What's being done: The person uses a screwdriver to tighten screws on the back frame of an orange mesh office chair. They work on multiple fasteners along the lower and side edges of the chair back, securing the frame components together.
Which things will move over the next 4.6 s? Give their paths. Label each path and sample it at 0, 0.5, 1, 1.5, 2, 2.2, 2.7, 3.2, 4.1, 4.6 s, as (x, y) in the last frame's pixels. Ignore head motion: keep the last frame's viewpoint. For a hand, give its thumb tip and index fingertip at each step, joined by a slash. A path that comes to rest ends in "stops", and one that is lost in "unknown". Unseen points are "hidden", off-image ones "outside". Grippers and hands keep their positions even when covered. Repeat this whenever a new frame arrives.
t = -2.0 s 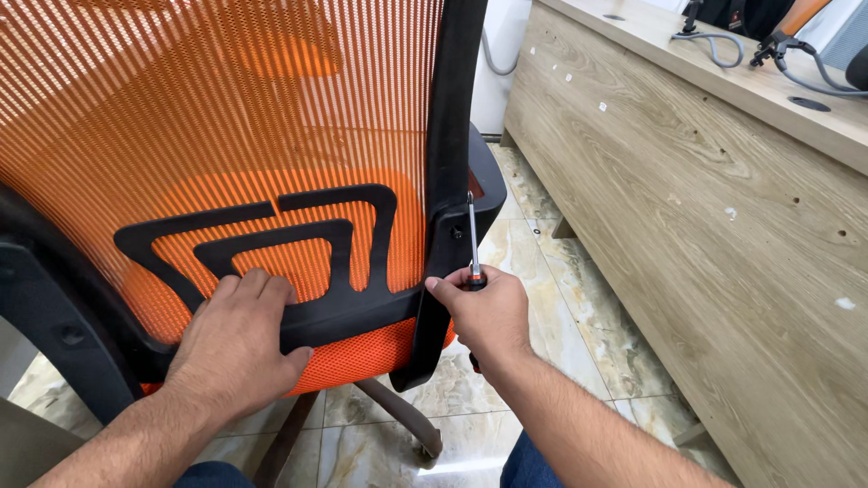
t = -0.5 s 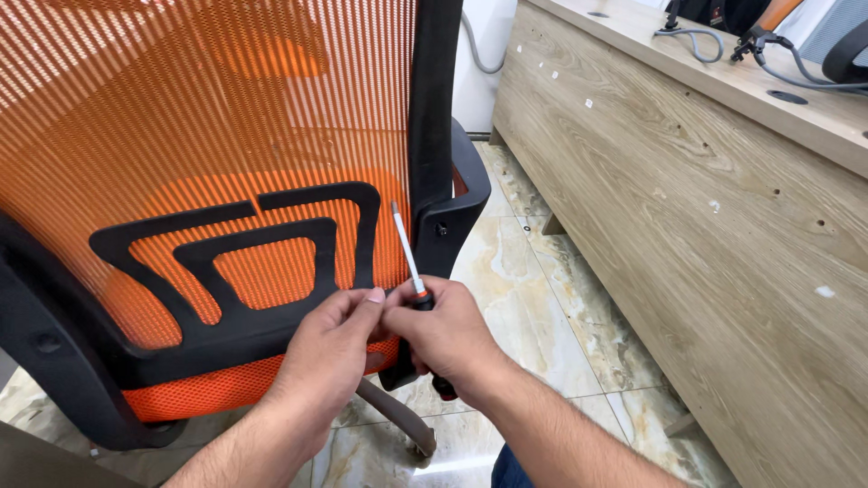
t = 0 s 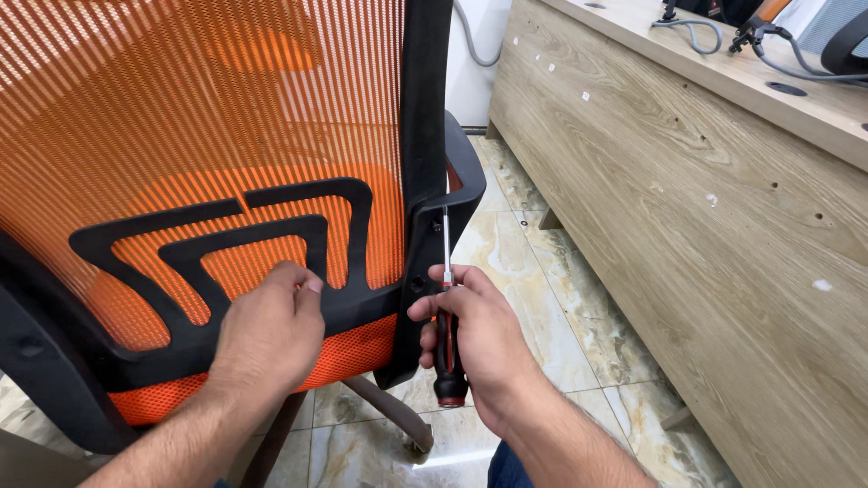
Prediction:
red and black screwdriver: (448, 309) (457, 320) (467, 314) (471, 314) (475, 313) (480, 308) (482, 297) (495, 298) (507, 278) (482, 296)
left hand: (315, 290)/(311, 297) (319, 308)/(285, 293) (321, 312)/(287, 295) (321, 313)/(287, 294) (321, 314)/(286, 293) (323, 312)/(287, 290) (322, 314)/(286, 292) (325, 315)/(287, 293) stops
right hand: (444, 293)/(429, 268) (454, 300)/(436, 280) (464, 292)/(443, 275) (469, 289)/(444, 279) (475, 291)/(449, 280) (478, 276)/(447, 269) (455, 294)/(449, 296) (472, 269)/(455, 249) (481, 229)/(459, 232) (477, 287)/(460, 250)

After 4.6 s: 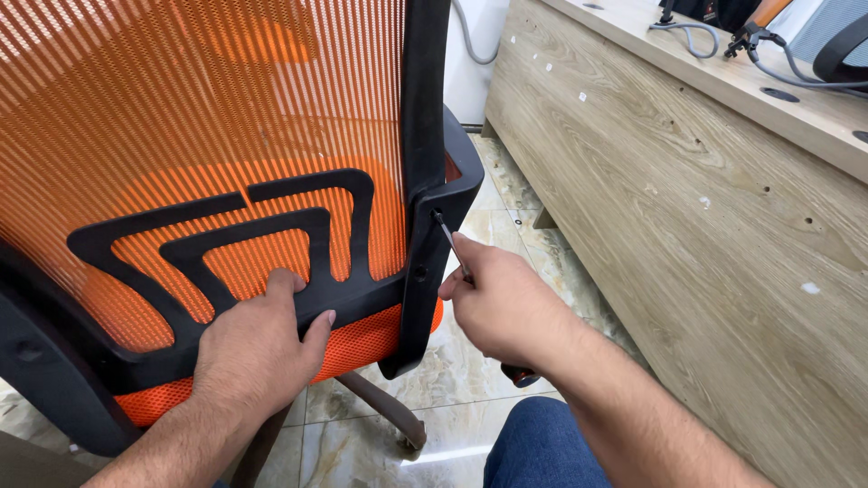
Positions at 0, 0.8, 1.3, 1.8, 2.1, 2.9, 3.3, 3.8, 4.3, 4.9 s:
red and black screwdriver: (481, 298) (484, 294) (497, 281) (500, 278) (501, 288) (488, 295) (508, 276) (487, 299) (493, 289) (505, 280)
right hand: (476, 289)/(459, 251) (462, 278)/(441, 217) (472, 252)/(458, 234) (480, 240)/(457, 230) (465, 250)/(448, 228) (454, 270)/(451, 229) (464, 243)/(449, 225) (445, 284)/(451, 227) (465, 268)/(451, 220) (473, 234)/(446, 226)

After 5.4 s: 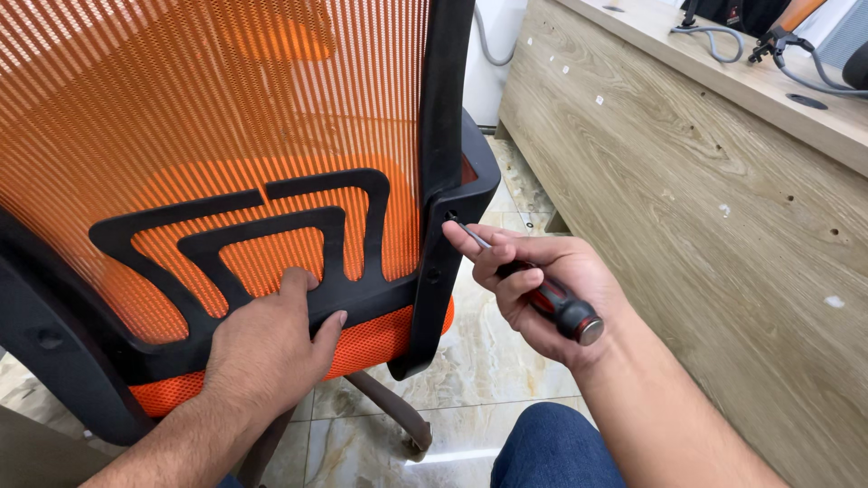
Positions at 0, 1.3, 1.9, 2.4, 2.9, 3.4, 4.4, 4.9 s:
red and black screwdriver: (526, 278) (516, 285) (523, 286) (505, 291) (503, 301) (521, 283) (505, 299) (504, 296)
right hand: (502, 233)/(460, 224) (472, 257)/(454, 222) (486, 232)/(459, 215) (467, 253)/(469, 222) (478, 260)/(464, 221) (483, 249)/(461, 218) (485, 266)/(455, 202) (475, 253)/(470, 224)

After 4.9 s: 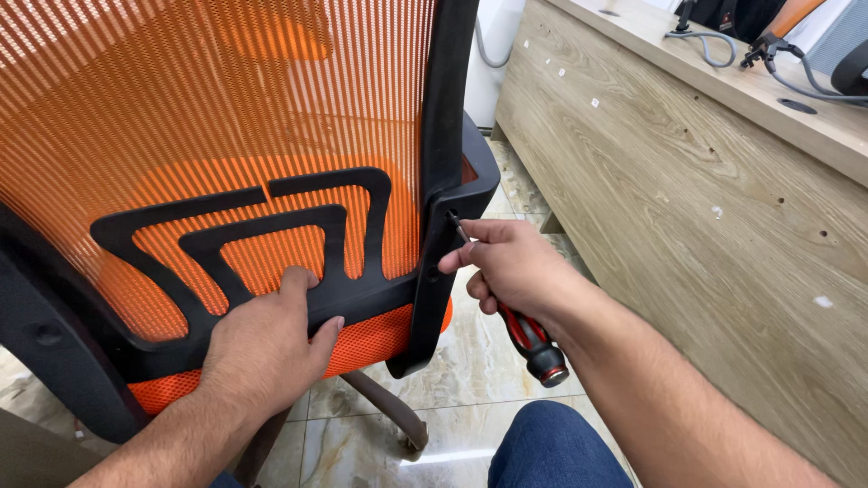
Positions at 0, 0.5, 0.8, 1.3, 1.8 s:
red and black screwdriver: (502, 298) (516, 280) (504, 295) (520, 289) (503, 305)
right hand: (474, 255)/(468, 226) (473, 229)/(457, 228) (469, 248)/(452, 237) (485, 232)/(460, 227) (477, 260)/(466, 224)

